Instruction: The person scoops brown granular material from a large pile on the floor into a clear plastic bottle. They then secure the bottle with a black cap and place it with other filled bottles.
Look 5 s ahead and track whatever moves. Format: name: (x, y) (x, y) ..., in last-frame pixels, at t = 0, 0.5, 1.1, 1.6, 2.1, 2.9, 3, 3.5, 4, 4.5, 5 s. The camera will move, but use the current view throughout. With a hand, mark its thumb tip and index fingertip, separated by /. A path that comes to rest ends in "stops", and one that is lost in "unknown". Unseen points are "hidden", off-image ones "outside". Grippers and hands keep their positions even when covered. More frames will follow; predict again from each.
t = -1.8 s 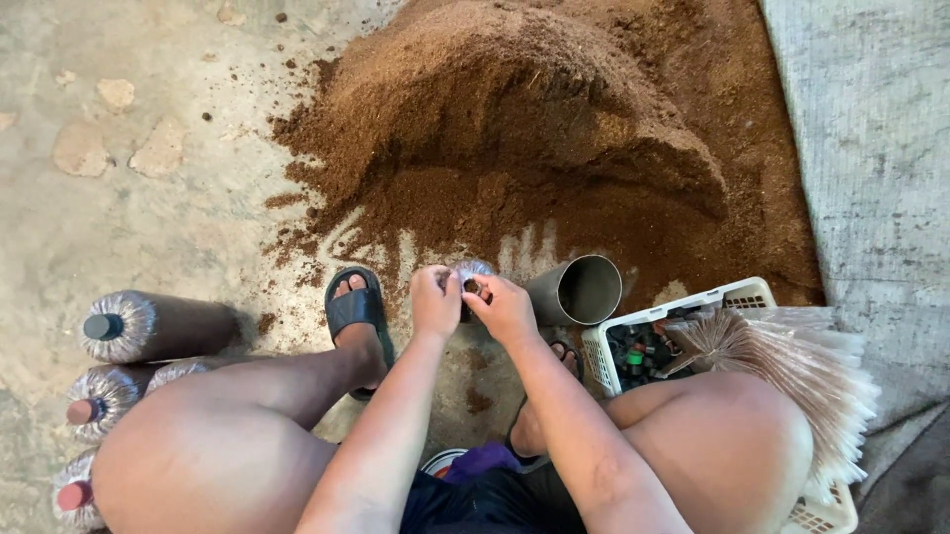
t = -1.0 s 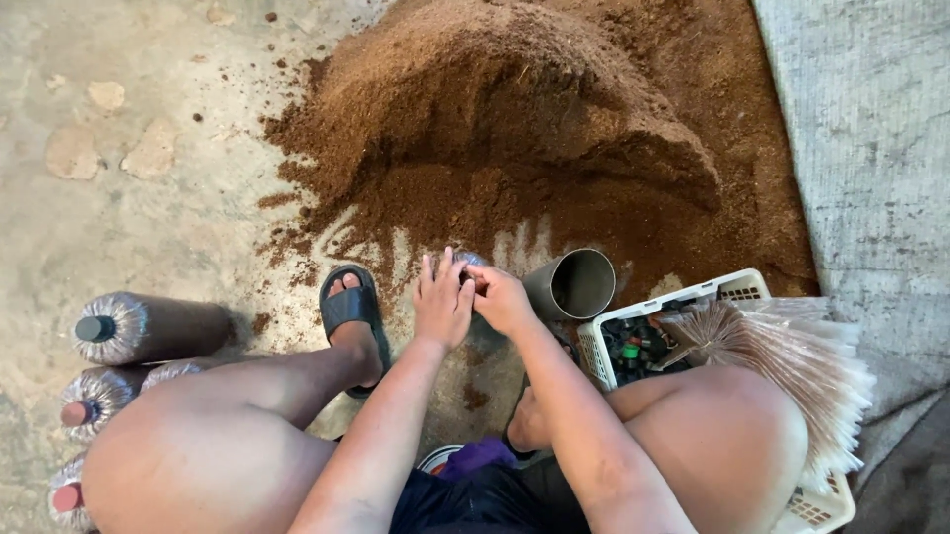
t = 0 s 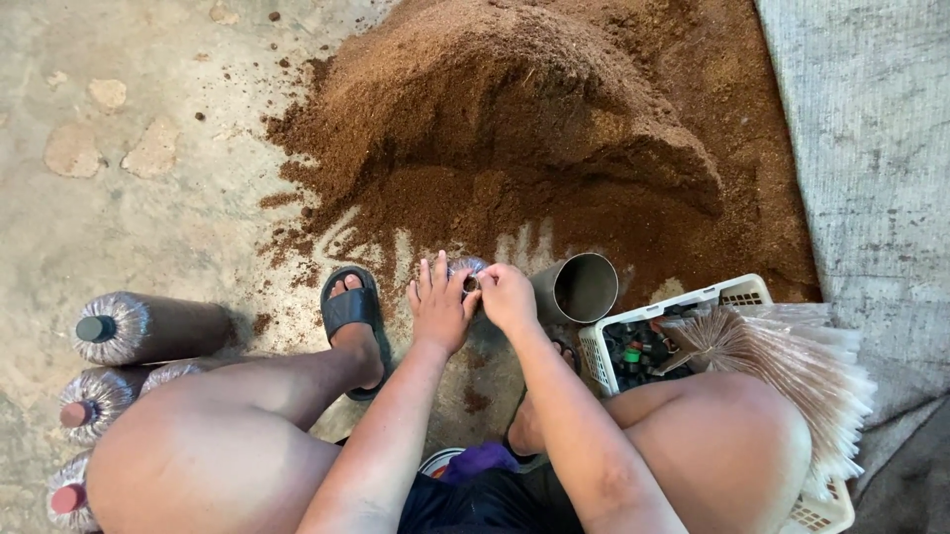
right hand: (480, 278)/(482, 283) (476, 278)/(478, 281) (499, 283)/(494, 250) (474, 276)/(471, 262) (471, 283)/(475, 271) (470, 301)/(466, 277) (471, 301)/(467, 278) (471, 297)/(468, 279) (471, 299)/(470, 280) (474, 297)/(473, 284) (473, 299)/(475, 286)

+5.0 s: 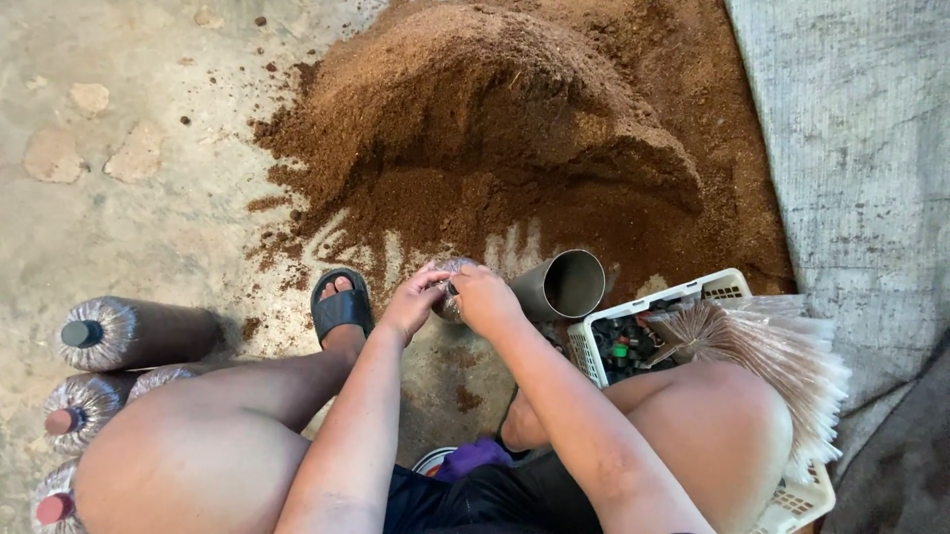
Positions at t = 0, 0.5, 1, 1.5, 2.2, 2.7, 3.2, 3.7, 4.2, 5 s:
black bottle cap: (451, 286) (452, 289) (459, 289) (457, 289) (455, 298) (454, 290) (453, 291) (448, 291) (448, 249) (471, 213)
left hand: (445, 292)/(450, 275) (447, 294)/(450, 283) (454, 290)/(429, 275) (458, 286)/(425, 268) (462, 289)/(435, 269) (454, 281)/(403, 279) (455, 280)/(433, 269) (446, 278)/(426, 270) (397, 230)/(432, 249) (417, 243)/(439, 258)
right hand: (459, 299)/(461, 286) (463, 302)/(464, 292) (471, 287)/(483, 258) (461, 282)/(473, 262) (461, 293)/(471, 273) (460, 278)/(472, 262) (451, 280)/(462, 265) (477, 300)/(477, 268) (449, 315)/(466, 276) (489, 249)/(486, 251)

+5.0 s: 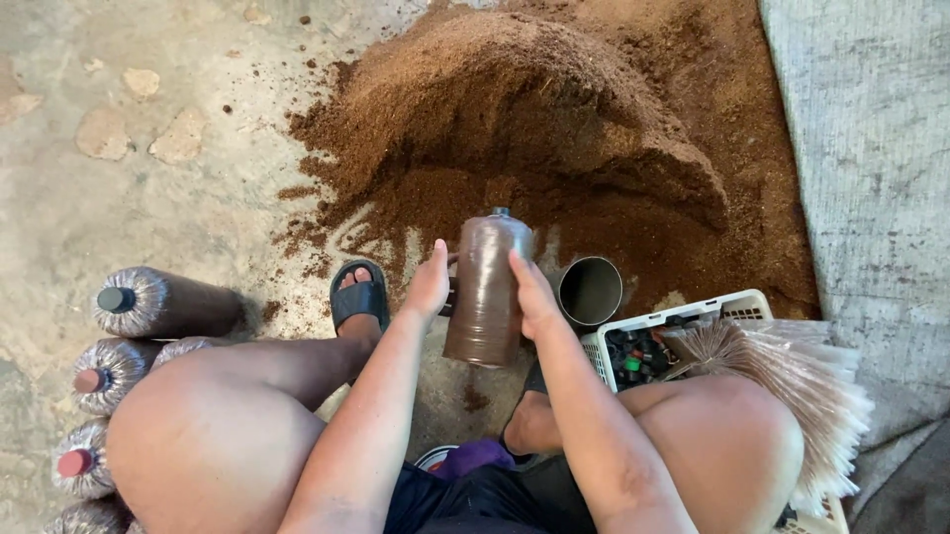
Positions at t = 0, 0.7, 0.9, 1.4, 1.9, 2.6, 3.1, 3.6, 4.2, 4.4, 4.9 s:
clear plastic bottle filled with brown material: (488, 289) (484, 294) (484, 303) (479, 293) (478, 297) (474, 303) (473, 301) (493, 244) (423, 236) (371, 236) (105, 277)
black bottle cap: (500, 214) (491, 215) (498, 232) (482, 260) (478, 289) (478, 306) (476, 301) (504, 230) (424, 218) (368, 220) (87, 260)
left hand: (446, 238)/(465, 256) (460, 228)/(473, 256) (473, 235)/(473, 257) (458, 236)/(460, 257) (469, 268)/(453, 280) (489, 298)/(460, 278) (488, 293)/(456, 275) (528, 212)/(473, 199) (455, 316)/(379, 212) (395, 315)/(314, 223) (161, 343)/(101, 275)
right hand: (515, 250)/(511, 252) (518, 247)/(504, 259) (521, 248)/(513, 263) (498, 256)/(505, 256) (490, 275)/(499, 272) (477, 298)/(489, 279) (483, 291)/(494, 278) (530, 200)/(512, 197) (458, 170)/(441, 188) (400, 163)/(389, 192) (36, 203)/(101, 229)

